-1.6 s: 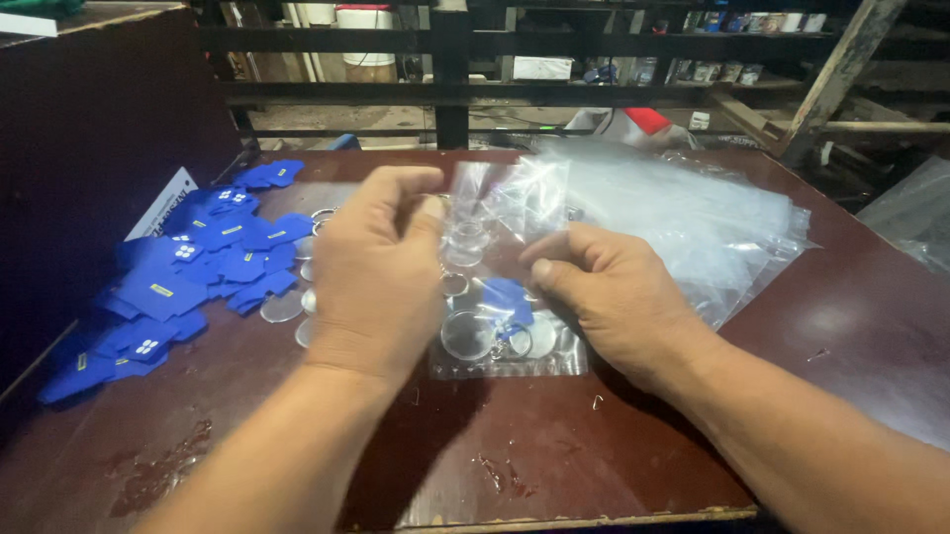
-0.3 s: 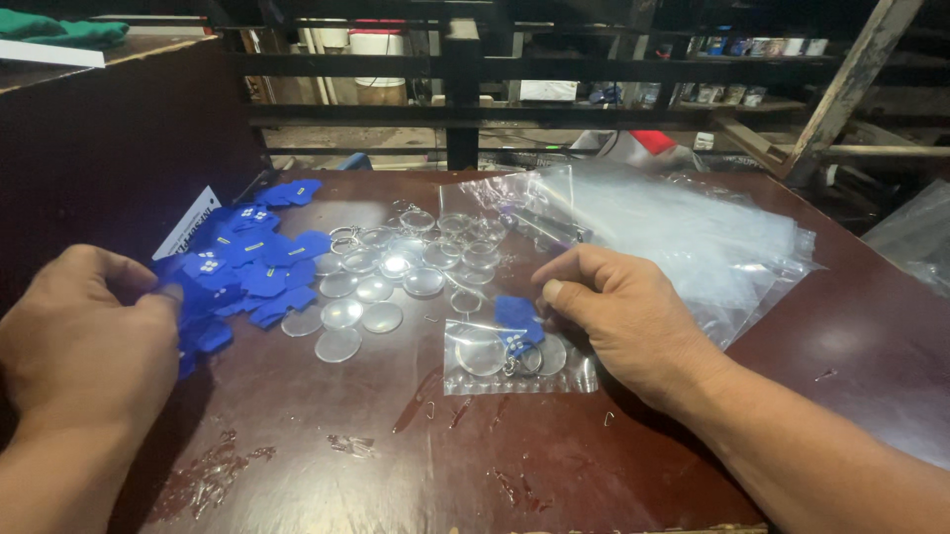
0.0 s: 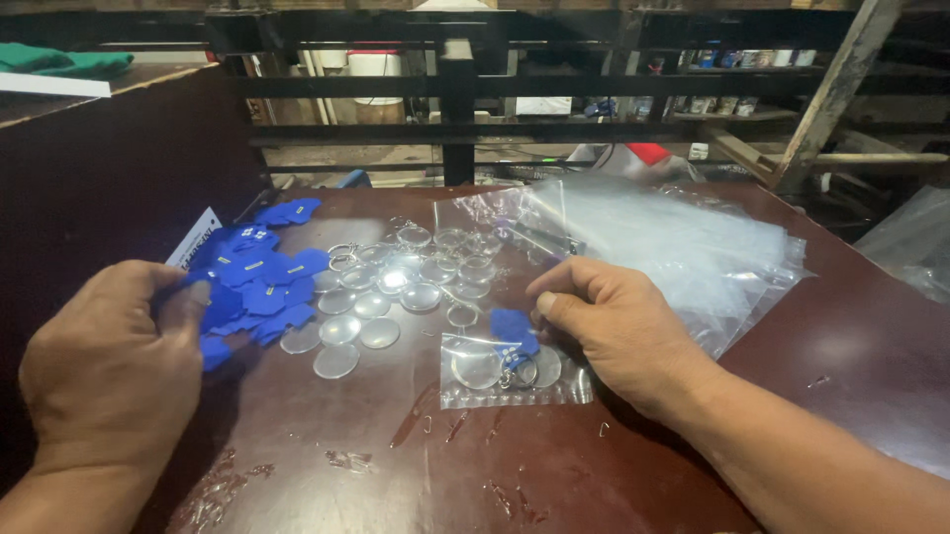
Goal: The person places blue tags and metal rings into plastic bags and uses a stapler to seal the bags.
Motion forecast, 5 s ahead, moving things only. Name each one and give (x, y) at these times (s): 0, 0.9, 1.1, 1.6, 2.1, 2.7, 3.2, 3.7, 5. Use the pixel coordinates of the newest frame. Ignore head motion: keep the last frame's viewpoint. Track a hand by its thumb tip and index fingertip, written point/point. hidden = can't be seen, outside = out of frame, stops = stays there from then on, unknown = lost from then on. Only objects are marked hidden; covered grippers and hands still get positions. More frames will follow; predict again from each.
clear plastic bag with key rings: (512, 301) (510, 299) (508, 300) (519, 333) (519, 331) (515, 340) (505, 334) (502, 332) (491, 321)
blue shirt-shaped tag with yellow label: (211, 304) (419, 262) (425, 256) (484, 283) (501, 294) (492, 309) (506, 303) (521, 279) (553, 253)
left hand: (193, 291)/(177, 282) (397, 273)/(390, 228) (401, 277)/(423, 252) (482, 272)/(484, 273) (489, 306)/(496, 290) (473, 301)/(483, 309) (475, 266)/(466, 272) (452, 269)/(455, 267) (456, 288)/(458, 282)
right hand: (543, 304)/(527, 301) (548, 300)/(533, 288) (555, 303)/(530, 280) (548, 304)/(527, 292) (530, 329)/(498, 292) (523, 327)/(497, 315) (539, 319)/(513, 304) (548, 301)/(526, 282) (584, 262)/(574, 261)

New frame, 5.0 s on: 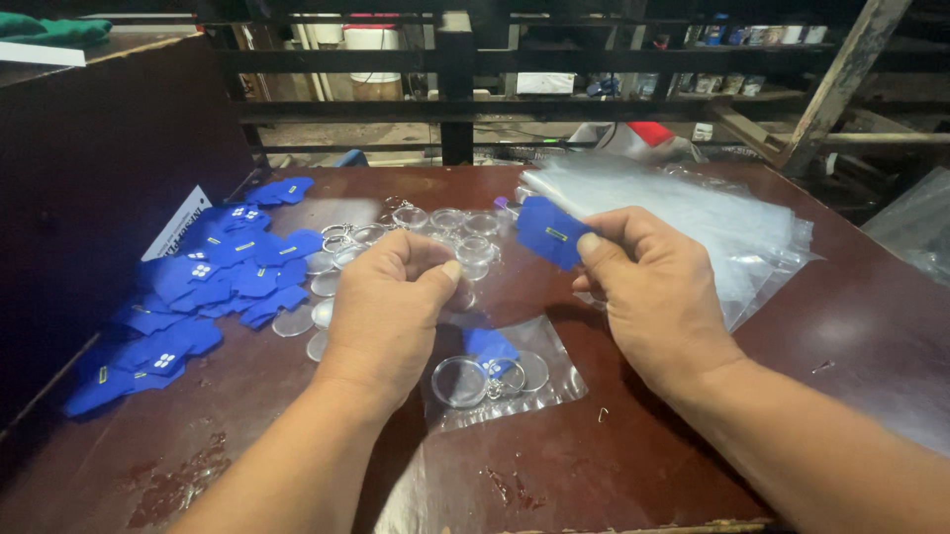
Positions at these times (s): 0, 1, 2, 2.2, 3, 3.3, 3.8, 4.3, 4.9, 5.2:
blue shirt-shaped tag with yellow label: (554, 233) (508, 170) (509, 282) (506, 282) (523, 281) (543, 258) (544, 263) stops
right hand: (586, 243)/(575, 241) (531, 185)/(530, 173) (586, 226)/(572, 215) (540, 279)/(523, 272) (537, 274)/(551, 284) (558, 251)/(547, 248) (554, 256)/(547, 258) (567, 264)/(543, 248) (566, 266)/(545, 256) (570, 267)/(547, 257)

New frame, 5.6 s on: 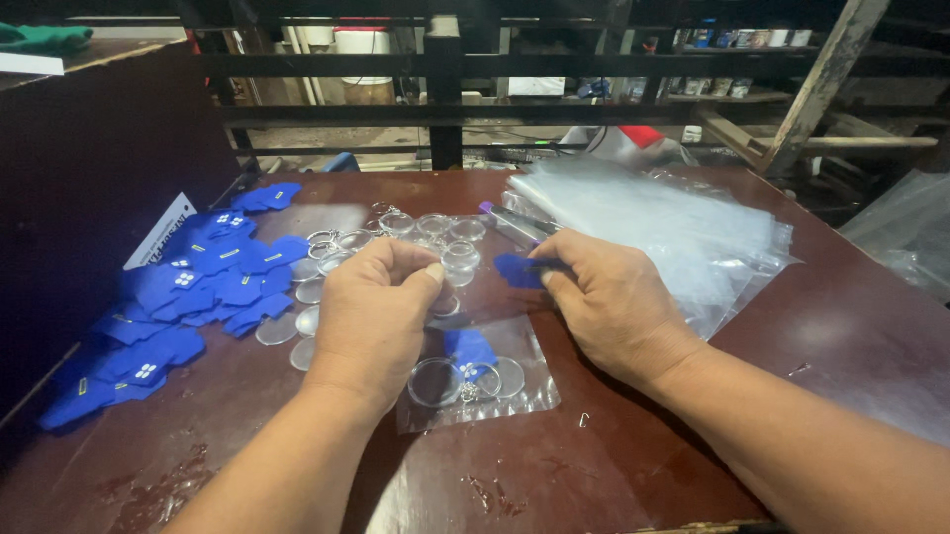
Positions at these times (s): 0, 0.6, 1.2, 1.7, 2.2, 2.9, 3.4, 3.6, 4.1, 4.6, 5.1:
blue shirt-shaped tag with yellow label: (522, 270) (535, 247) (502, 164) (483, 197) (482, 197) (487, 201) (484, 201) (482, 198) (488, 206) stops
right hand: (552, 271)/(529, 263) (561, 250)/(540, 245) (520, 172)/(516, 181) (522, 189)/(507, 196) (586, 180)/(545, 209) (534, 192)/(502, 205) (545, 220)/(524, 209) (533, 258)/(519, 245) (545, 253)/(558, 204) (517, 286)/(511, 228) (521, 292)/(539, 197)

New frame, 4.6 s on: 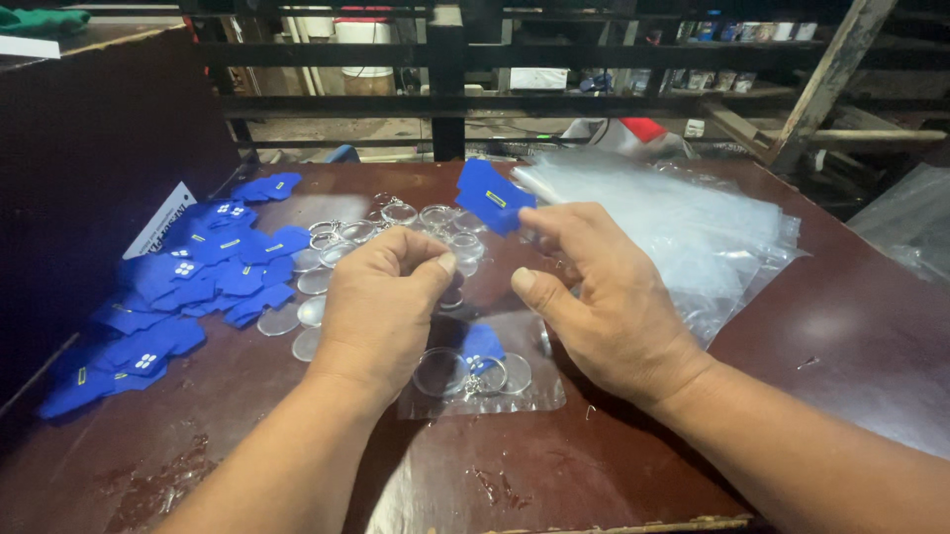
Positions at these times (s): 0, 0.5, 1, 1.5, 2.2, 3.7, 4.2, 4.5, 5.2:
clear plastic bag with key rings: (484, 297) (484, 296) (484, 298) (485, 299) (486, 298) (496, 279) (503, 280) (503, 283) (513, 271)
blue shirt-shaped tag with yellow label: (494, 197) (494, 198) (503, 213) (509, 213) (520, 201) (518, 196) (521, 207) (519, 222) (529, 217)
right hand: (522, 276)/(516, 217) (526, 283)/(544, 186) (537, 269)/(550, 190) (541, 270)/(528, 276) (553, 257)/(537, 265) (537, 269)/(534, 284) (540, 259)/(589, 146) (540, 269)/(530, 193) (559, 250)/(549, 259)

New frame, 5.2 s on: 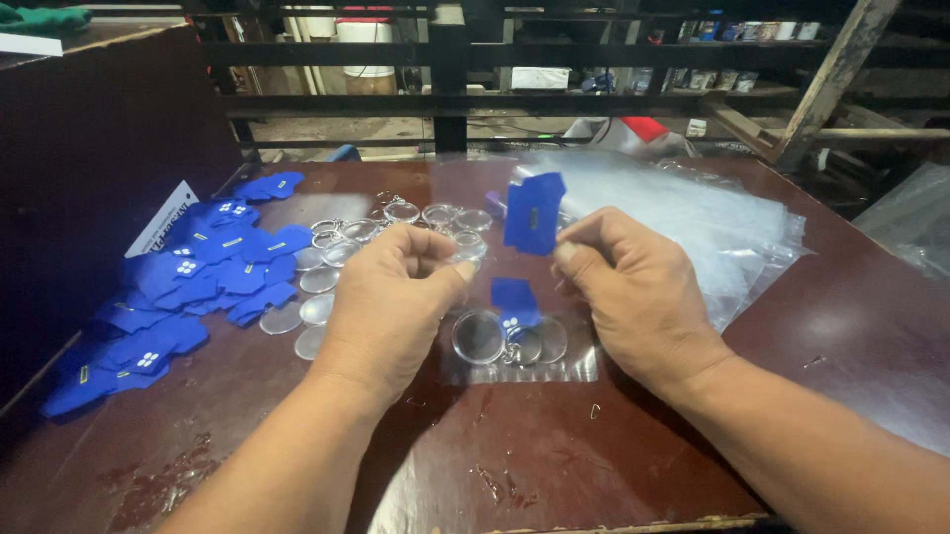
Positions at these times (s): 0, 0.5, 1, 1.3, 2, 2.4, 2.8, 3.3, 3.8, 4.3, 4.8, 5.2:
clear plastic bag with key rings: (517, 270) (521, 237) (521, 231) (503, 225) (514, 231) (514, 242) (508, 241) (519, 241) (532, 231) (525, 236) (501, 256) (513, 262)
blue shirt-shaped tag with yellow label: (533, 215) (531, 212) (521, 213) (502, 205) (501, 222) (515, 230) (507, 249) (491, 247) (517, 258) (507, 269) (494, 293) (502, 305)
left hand: (469, 267)/(459, 258) (483, 282)/(470, 271) (473, 284)/(473, 286) (471, 283)/(469, 270) (458, 250)/(475, 277) (464, 247)/(483, 272) (492, 278)/(484, 259) (465, 260)/(484, 266) (476, 275)/(467, 261) (481, 271)/(474, 261) (462, 250)/(457, 275) (474, 254)/(463, 291)
right hand: (563, 249)/(553, 258) (573, 235)/(560, 259) (550, 250)/(541, 251) (553, 254)/(548, 242) (560, 251)/(551, 261) (564, 244)/(552, 239) (545, 248)/(546, 231) (545, 254)/(537, 259) (556, 253)/(549, 238) (561, 246)/(554, 232) (545, 265)/(531, 268) (560, 247)/(559, 268)

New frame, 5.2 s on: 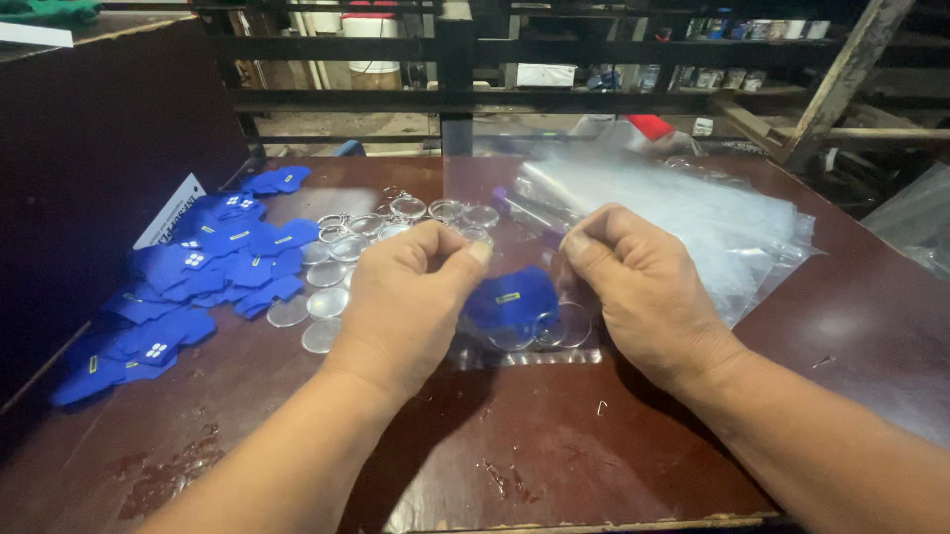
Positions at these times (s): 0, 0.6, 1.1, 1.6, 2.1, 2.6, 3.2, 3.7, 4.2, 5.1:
clear plastic bag with key rings: (522, 255) (519, 285) (522, 300) (507, 323) (507, 311) (504, 317) (498, 328) (527, 344) (533, 316) (542, 328)
blue shirt-shaped tag with yellow label: (511, 298) (513, 316) (509, 335) (493, 347) (499, 339) (495, 345) (492, 357) (514, 368) (520, 336) (529, 344)
left hand: (483, 246)/(472, 283) (482, 257)/(485, 269) (473, 245)/(470, 259) (458, 228)/(455, 253) (490, 218)/(485, 225) (482, 231)/(474, 258) (448, 219)/(453, 251) (499, 216)/(499, 258) (509, 263)/(499, 278) (530, 283)/(512, 293)
right hand: (570, 240)/(569, 262) (567, 266)/(530, 194) (555, 258)/(540, 227) (545, 277)/(506, 247) (536, 291)/(496, 255) (538, 305)/(499, 270) (574, 232)/(534, 243) (527, 287)/(540, 313) (545, 256)/(560, 272) (552, 243)/(566, 270)

